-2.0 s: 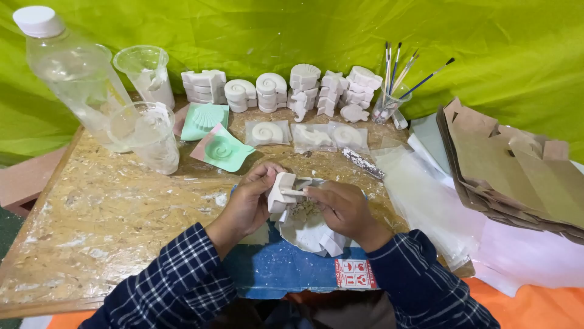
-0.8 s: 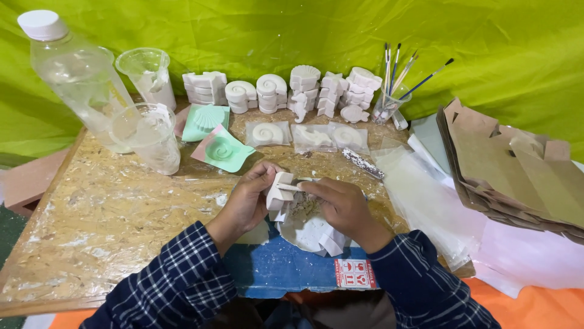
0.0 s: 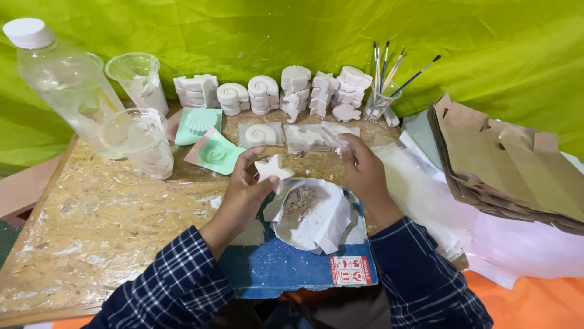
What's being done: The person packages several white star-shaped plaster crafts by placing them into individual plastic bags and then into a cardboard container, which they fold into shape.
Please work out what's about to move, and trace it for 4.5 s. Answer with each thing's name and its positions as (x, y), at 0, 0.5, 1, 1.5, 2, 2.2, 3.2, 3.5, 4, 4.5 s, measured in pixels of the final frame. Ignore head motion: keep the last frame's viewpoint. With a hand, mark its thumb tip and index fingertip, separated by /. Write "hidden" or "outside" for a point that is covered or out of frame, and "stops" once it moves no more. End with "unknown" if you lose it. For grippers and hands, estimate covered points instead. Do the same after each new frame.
white plaster star: (273, 170) (288, 176) (280, 176) (281, 173) (284, 183) (285, 182) (287, 184) (287, 179) (286, 180) (289, 193)
wooden craft stick: (334, 138) (311, 163) (310, 167) (308, 173) stops
left hand: (275, 178)/(264, 150) (287, 190)/(281, 163) (289, 186)/(277, 158) (287, 185)/(273, 161) (295, 193)/(285, 166) (295, 193)/(281, 163) (293, 192)/(290, 175) (291, 191)/(275, 163) (289, 192)/(275, 163) (299, 203)/(289, 169)
right hand: (346, 151)/(342, 137) (323, 163)/(318, 148) (320, 200)/(315, 201) (335, 180)/(326, 195) (318, 196)/(300, 178) (303, 206)/(293, 176) (306, 210)/(292, 187) (299, 218)/(305, 207) (299, 215)/(305, 205) (295, 202)/(291, 177)

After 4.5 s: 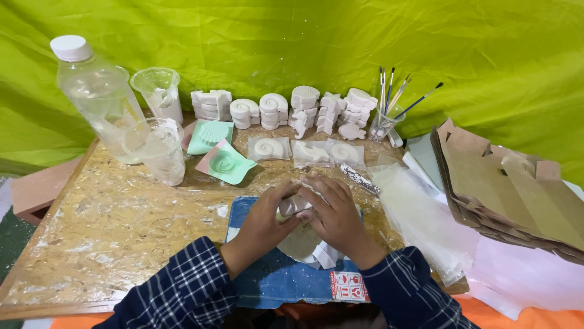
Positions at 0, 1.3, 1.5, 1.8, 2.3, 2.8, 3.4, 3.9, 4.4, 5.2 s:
left hand: (302, 215)/(295, 181) (302, 216)/(295, 197) (302, 212)/(294, 193) (302, 213)/(295, 197) (299, 210)/(290, 197) (297, 210)/(288, 195) (295, 210)/(287, 196) (297, 212)/(286, 201) (298, 205)/(287, 191) (295, 207)/(292, 186)
right hand: (298, 213)/(296, 189) (322, 219)/(306, 194) (325, 223)/(312, 214) (304, 229)/(294, 191) (321, 210)/(313, 177) (322, 205)/(312, 177) (312, 218)/(303, 198) (301, 236)/(288, 192) (309, 232)/(292, 218) (305, 229)/(292, 193)

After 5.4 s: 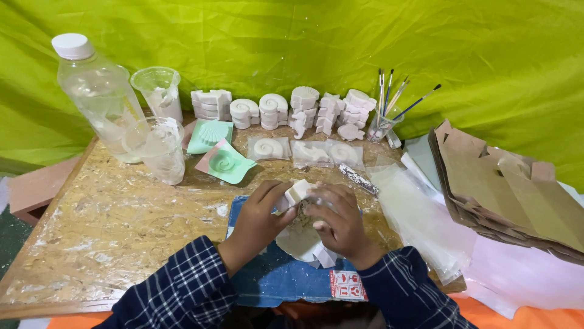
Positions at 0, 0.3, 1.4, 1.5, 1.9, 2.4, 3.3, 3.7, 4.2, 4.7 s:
left hand: (296, 204)/(292, 184) (298, 207)/(290, 189) (299, 205)/(291, 184) (295, 204)/(289, 183) (298, 210)/(294, 187) (295, 204)/(290, 183) (294, 200)/(282, 178) (296, 201)/(288, 184) (295, 200)/(290, 180) (295, 208)/(292, 182)
right hand: (313, 228)/(303, 210) (302, 247)/(286, 203) (302, 226)/(291, 190) (302, 229)/(292, 200) (304, 238)/(294, 211) (292, 244)/(282, 199) (313, 210)/(303, 201) (307, 222)/(297, 202) (310, 235)/(298, 220) (303, 233)/(291, 210)

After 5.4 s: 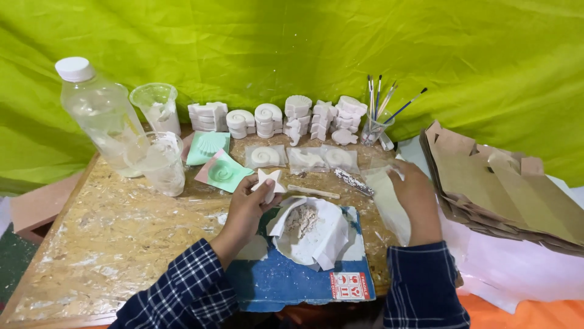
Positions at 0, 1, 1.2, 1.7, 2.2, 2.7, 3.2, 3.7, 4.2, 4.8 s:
white plaster star: (268, 182) (269, 177) (277, 181) (275, 180) (294, 193) (293, 195) (308, 215) (338, 172) (324, 209) (315, 219)
clear plastic bag: (394, 203) (417, 225) (367, 261) (309, 259) (300, 257) (304, 255) (309, 263) (302, 247) (299, 246) (292, 257)
left hand: (269, 181)/(266, 177) (275, 188)/(286, 181) (285, 193)/(295, 190) (283, 193)/(288, 194) (295, 203)/(300, 207) (296, 209)/(299, 212) (303, 226)/(313, 226) (294, 209)/(283, 213) (285, 202)/(271, 209) (300, 213)/(302, 212)
right hand: (390, 169)/(392, 161) (407, 205)/(409, 201) (354, 232)/(359, 233) (288, 212)/(294, 214) (301, 199)/(292, 182) (307, 185)/(296, 178) (315, 198)/(301, 224) (351, 167)/(331, 164) (325, 223)/(314, 204) (315, 236)/(305, 213)

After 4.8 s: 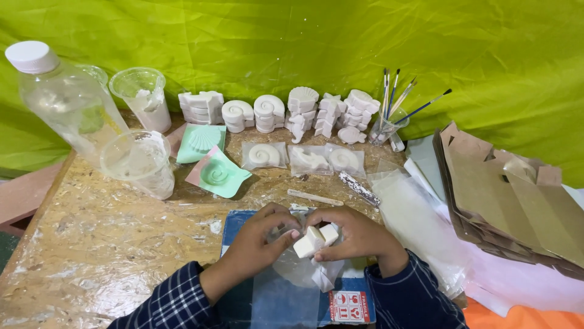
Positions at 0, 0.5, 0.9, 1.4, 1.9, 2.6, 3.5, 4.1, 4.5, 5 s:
white plaster star: (315, 240) (328, 233) (323, 243) (338, 232) (314, 209) (308, 213) (298, 214) (290, 206) (286, 212) (287, 210)
clear plastic bag: (287, 283) (293, 275) (283, 278) (294, 270) (296, 273) (292, 271) (292, 268) stops
left hand: (299, 234)/(300, 231) (282, 220)/(278, 228) (282, 225)/(279, 232) (283, 221)/(280, 230) (292, 229)/(292, 238) (288, 226)/(293, 228) (294, 229)/(292, 198) (279, 207)/(280, 200) (278, 211)/(275, 199) (280, 209)/(283, 189)
right hand: (314, 261)/(303, 232) (327, 248)/(318, 226) (328, 252)/(310, 236) (346, 241)/(327, 225) (311, 213)/(315, 188) (309, 215)/(311, 200) (303, 212)/(293, 196) (304, 212)/(301, 196) stops

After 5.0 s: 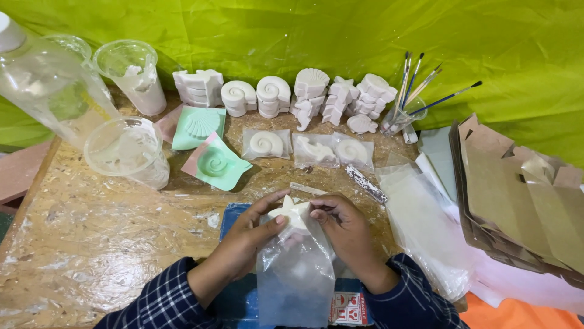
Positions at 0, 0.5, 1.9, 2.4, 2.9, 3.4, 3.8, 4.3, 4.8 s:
white plaster star: (292, 216) (286, 218) (300, 234) (301, 231) (296, 248) (311, 209) (308, 220) (304, 231) (315, 243)
clear plastic bag: (295, 276) (290, 278) (306, 272) (307, 271) (298, 275) (310, 253) (304, 260) (294, 264) (313, 270)
left hand: (285, 217)/(289, 191) (286, 220)/(287, 196) (285, 217)/(278, 217) (279, 214)/(276, 219) (283, 215)/(281, 218) (284, 212)/(288, 216) (281, 207)/(286, 212) (274, 207)/(283, 210) (307, 235)/(291, 207)
right hand: (312, 214)/(311, 202) (310, 214)/(311, 218) (315, 209)/(312, 219) (310, 216)/(299, 208) (305, 235)/(298, 231) (327, 199)/(320, 194) (321, 205)/(313, 202) (316, 209)/(308, 212) (321, 203)/(317, 203)

